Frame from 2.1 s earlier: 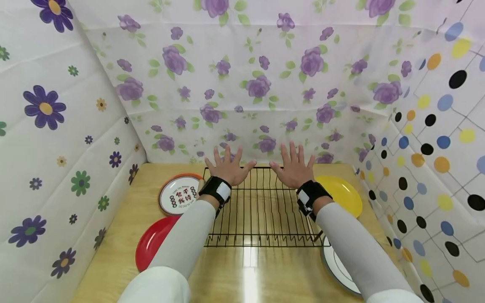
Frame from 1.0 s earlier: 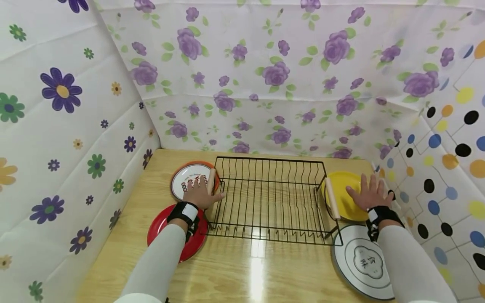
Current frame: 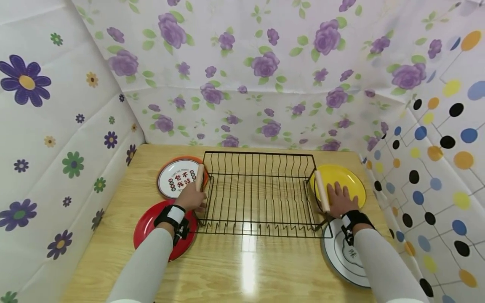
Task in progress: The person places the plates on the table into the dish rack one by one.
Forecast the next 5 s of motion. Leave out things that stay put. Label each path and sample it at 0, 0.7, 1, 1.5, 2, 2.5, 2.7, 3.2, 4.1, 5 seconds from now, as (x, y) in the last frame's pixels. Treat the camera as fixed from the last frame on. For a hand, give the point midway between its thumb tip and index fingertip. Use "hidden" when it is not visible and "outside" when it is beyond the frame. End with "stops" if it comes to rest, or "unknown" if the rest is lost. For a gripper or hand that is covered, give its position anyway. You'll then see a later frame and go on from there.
yellow plate: (339, 188) (339, 188) (341, 188) (348, 180) (345, 162) (306, 148) (288, 146) (264, 154) (247, 169) (247, 172)
left hand: (203, 191) (203, 190) (203, 188) (203, 190) (202, 188) (203, 188) (202, 187) (203, 189) (195, 176) (219, 157)
right hand: (321, 194) (319, 195) (323, 198) (332, 189) (332, 173) (299, 162) (284, 161) (263, 167) (248, 184) (247, 187)

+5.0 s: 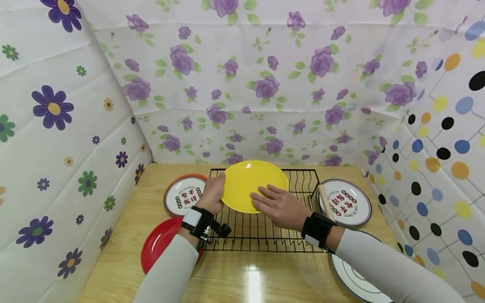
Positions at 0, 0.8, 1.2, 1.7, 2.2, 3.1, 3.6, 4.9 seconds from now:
yellow plate: (254, 187) (253, 187) (251, 187) (251, 186) (254, 183) (254, 182) (258, 181) (311, 185)
left hand: (225, 174) (223, 175) (222, 174) (222, 173) (225, 172) (225, 172) (208, 179) (204, 201)
right hand: (253, 202) (251, 203) (253, 198) (270, 166) (276, 165) (268, 172) (272, 170) (309, 179)

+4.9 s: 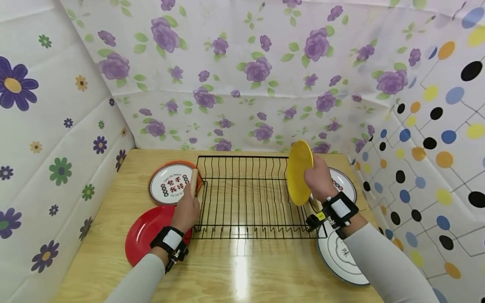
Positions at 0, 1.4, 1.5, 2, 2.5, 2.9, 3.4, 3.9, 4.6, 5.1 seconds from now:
yellow plate: (300, 173) (302, 187) (302, 188) (301, 191) (299, 190) stops
right hand: (299, 167) (300, 177) (300, 177) (301, 182) (292, 187) (294, 183) (329, 178) (317, 198) (316, 199) (330, 194)

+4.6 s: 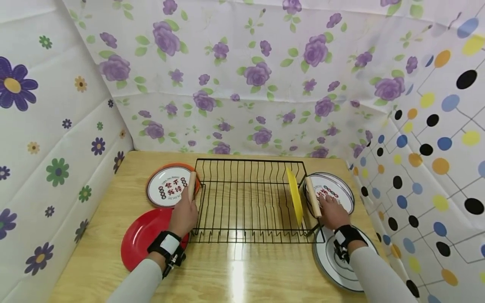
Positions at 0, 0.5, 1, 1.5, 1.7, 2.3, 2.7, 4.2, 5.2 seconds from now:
white plate with red characters: (330, 194) (338, 190) (330, 163) (296, 158) (282, 160) (261, 171) (248, 181) (240, 180) (243, 177)
left hand: (190, 191) (190, 192) (190, 192) (190, 191) (189, 191) (187, 177) (213, 164) (207, 165) (208, 167)
right hand: (314, 203) (328, 199) (322, 177) (296, 172) (284, 173) (265, 183) (252, 193) (268, 160) (261, 165)

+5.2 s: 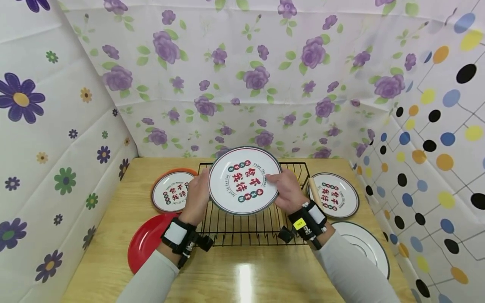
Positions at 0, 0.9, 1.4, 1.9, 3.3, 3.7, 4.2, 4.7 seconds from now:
white plate with red characters: (245, 180) (266, 181) (275, 181) (279, 182) (290, 192) (291, 196) (293, 200) (293, 200)
left hand: (211, 171) (195, 199) stops
right hand: (263, 168) (276, 166) (279, 167) (280, 168) (288, 177) (284, 178) (342, 169) (321, 203)

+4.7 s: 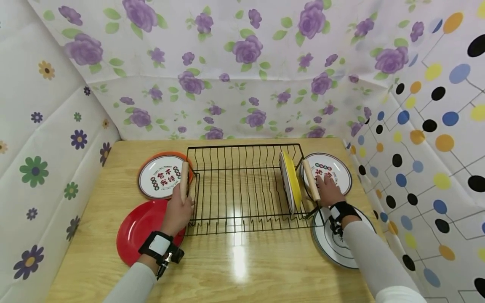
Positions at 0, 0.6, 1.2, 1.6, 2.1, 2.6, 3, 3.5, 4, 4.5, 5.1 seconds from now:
white plate with red characters: (327, 175) (331, 174) (333, 154) (317, 142) (286, 141) (260, 150) (246, 161) (234, 171) (228, 177) (223, 169) (226, 166)
left hand: (185, 186) (185, 187) (185, 187) (185, 186) (185, 186) (182, 184) (175, 168) (197, 157) (196, 162) (192, 161) (194, 157)
right hand: (313, 184) (318, 185) (324, 168) (313, 159) (288, 157) (267, 165) (255, 172) (241, 183) (236, 187) (243, 159) (250, 146)

